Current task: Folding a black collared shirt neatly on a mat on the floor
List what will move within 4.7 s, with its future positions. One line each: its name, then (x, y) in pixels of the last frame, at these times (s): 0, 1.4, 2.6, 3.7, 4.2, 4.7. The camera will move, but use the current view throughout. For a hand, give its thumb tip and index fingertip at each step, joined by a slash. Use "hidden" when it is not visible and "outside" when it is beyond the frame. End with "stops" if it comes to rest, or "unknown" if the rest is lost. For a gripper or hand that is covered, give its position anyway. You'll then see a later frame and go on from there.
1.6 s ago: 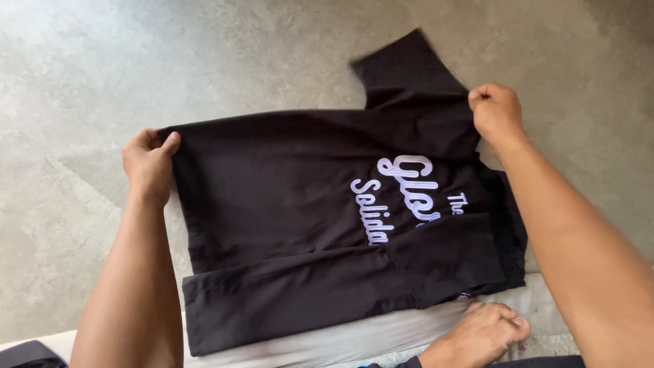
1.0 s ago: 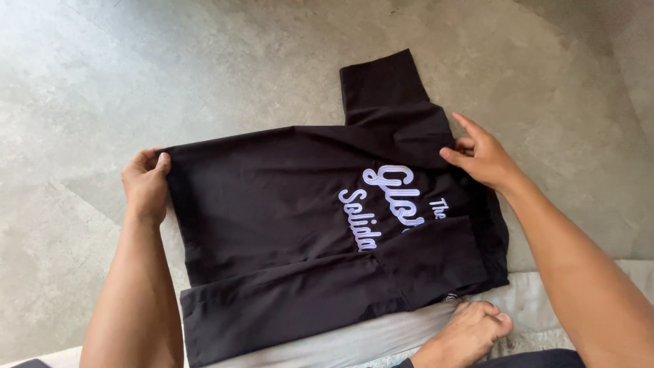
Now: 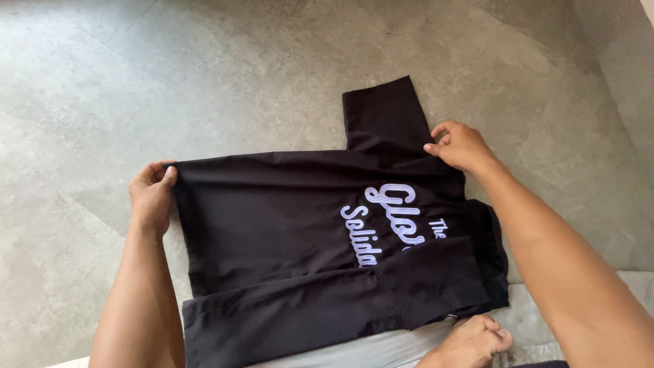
left hand: (177, 167)/(176, 161) (220, 296)/(175, 290) (189, 354)/(189, 348) (342, 241)/(337, 209) (431, 167)/(420, 135) (427, 149)/(438, 141)
right hand: (426, 149)/(432, 137) (460, 251)/(505, 202) (497, 285)/(521, 251) (433, 220)/(432, 188) (441, 239)/(433, 202) (459, 211)/(457, 182)

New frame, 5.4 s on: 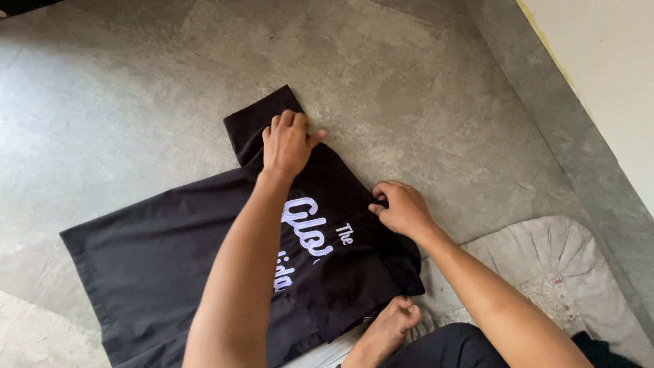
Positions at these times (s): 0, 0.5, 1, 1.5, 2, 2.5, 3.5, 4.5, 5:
black collared shirt with white lettering: (248, 264) (248, 270) (253, 270) (257, 267) (256, 286) (254, 308) (251, 315) (251, 315) (248, 321)
left hand: (324, 136)/(307, 125) (243, 140)/(217, 142) (242, 142)/(238, 137) (210, 183)/(200, 179) (89, 273)/(85, 266) (98, 347)/(95, 335) (110, 354)/(110, 341) (91, 360)/(66, 344) outside/(100, 361)
right hand: (371, 210)/(373, 197) (362, 199)/(369, 194) (301, 125)/(315, 110) (303, 116)/(301, 102) (333, 141)/(327, 127) (342, 212)/(348, 187) (342, 267)/(328, 249) (350, 221)/(335, 217) (336, 268)/(325, 242)

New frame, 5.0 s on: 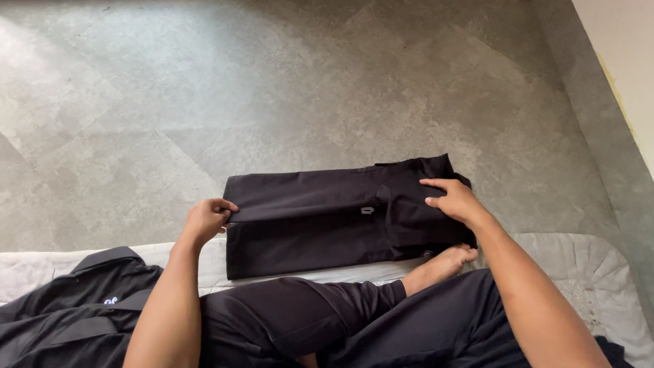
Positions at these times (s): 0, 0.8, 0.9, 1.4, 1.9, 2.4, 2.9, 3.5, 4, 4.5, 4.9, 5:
left hand: (228, 214)/(236, 211) (234, 196)/(215, 189) (233, 191)/(215, 187) (230, 191)/(229, 181) (234, 186)/(238, 177) (253, 198)/(233, 173) (303, 228)/(303, 209) (298, 227)/(293, 219) (289, 208)/(278, 179) (284, 212)/(262, 176) stops
right hand: (425, 199)/(420, 181) (437, 168)/(455, 160) (443, 160)/(457, 152) (449, 174)/(449, 161) (454, 165)/(448, 159) (412, 181)/(423, 167) (406, 222)/(405, 214) (392, 225)/(394, 219) (379, 206)/(384, 177) (378, 209)/(386, 178) (414, 174)/(421, 165) (428, 164)/(430, 161)

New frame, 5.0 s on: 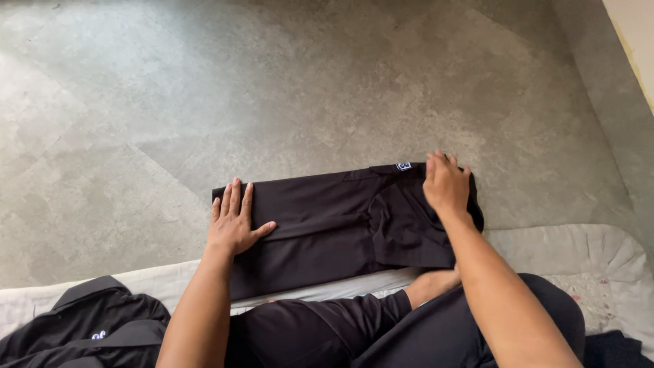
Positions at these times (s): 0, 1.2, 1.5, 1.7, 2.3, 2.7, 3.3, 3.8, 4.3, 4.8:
left hand: (276, 224)/(250, 186) (275, 227)/(245, 185) (276, 226)/(245, 185) (275, 226)/(246, 185) (275, 226)/(245, 185) (275, 226)/(243, 185) (308, 207)/(280, 169) (379, 203)/(359, 169) (262, 214)/(238, 187) (257, 214)/(220, 177)
right hand: (427, 159)/(429, 154) (375, 205)/(380, 171) (394, 184)/(417, 162) (409, 174)/(428, 160) (442, 160)/(444, 157) (368, 204)/(370, 173) (361, 227)/(370, 173) (366, 227)/(371, 173) (364, 229)/(371, 176) (383, 193)/(384, 167)

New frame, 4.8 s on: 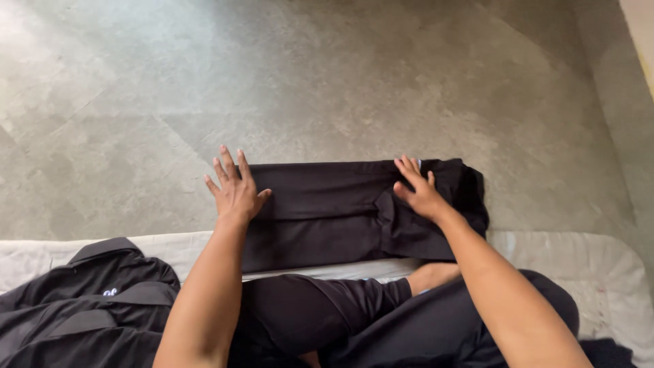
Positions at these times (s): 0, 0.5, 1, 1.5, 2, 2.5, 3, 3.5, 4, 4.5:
black collared shirt with white lettering: (358, 212) (353, 214) (356, 216) (358, 214) (358, 211) (360, 208) (363, 207) (365, 206) (371, 205) (379, 203)
left hand: (271, 192)/(239, 153) (371, 243)/(393, 222) (400, 239)/(392, 233) (384, 201)/(377, 192) (386, 197)/(376, 177) (386, 198)/(379, 181) (386, 205)/(388, 180) (381, 203)/(375, 173) (380, 199)/(374, 181) (395, 195)/(392, 169)
right hand: (393, 184)/(396, 160) (460, 235)/(448, 218) (451, 252)/(434, 235) (446, 243)/(440, 218) (442, 191)/(447, 186) (443, 196)/(441, 185) (445, 199)/(450, 165) (446, 211)/(453, 172) (452, 197)/(458, 175) (444, 191)/(457, 170)

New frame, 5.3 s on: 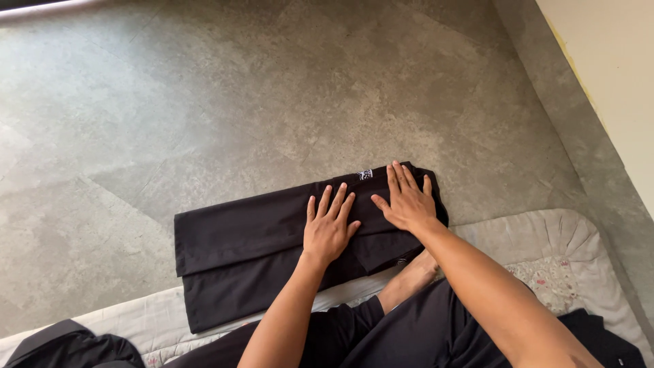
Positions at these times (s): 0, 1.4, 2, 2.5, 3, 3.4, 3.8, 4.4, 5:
black collared shirt with white lettering: (312, 238) (312, 238) (312, 238) (312, 238) (343, 238) (351, 228) (352, 222) (357, 220) (357, 220)
left hand: (359, 223)/(352, 195) (358, 226)/(338, 189) (264, 226)/(235, 204) (242, 231)/(211, 204) (223, 239)/(212, 235) (229, 240)/(225, 243) (229, 256)/(225, 246) (274, 233)/(251, 205) (247, 217)/(226, 200)
right hand: (373, 195)/(389, 167) (356, 221)/(357, 183) (356, 225)/(358, 184) (390, 208)/(389, 168) (338, 233)/(326, 203) (335, 223)/(331, 215) (336, 222)/(337, 220) (325, 230)/(325, 197) (333, 223)/(334, 193)

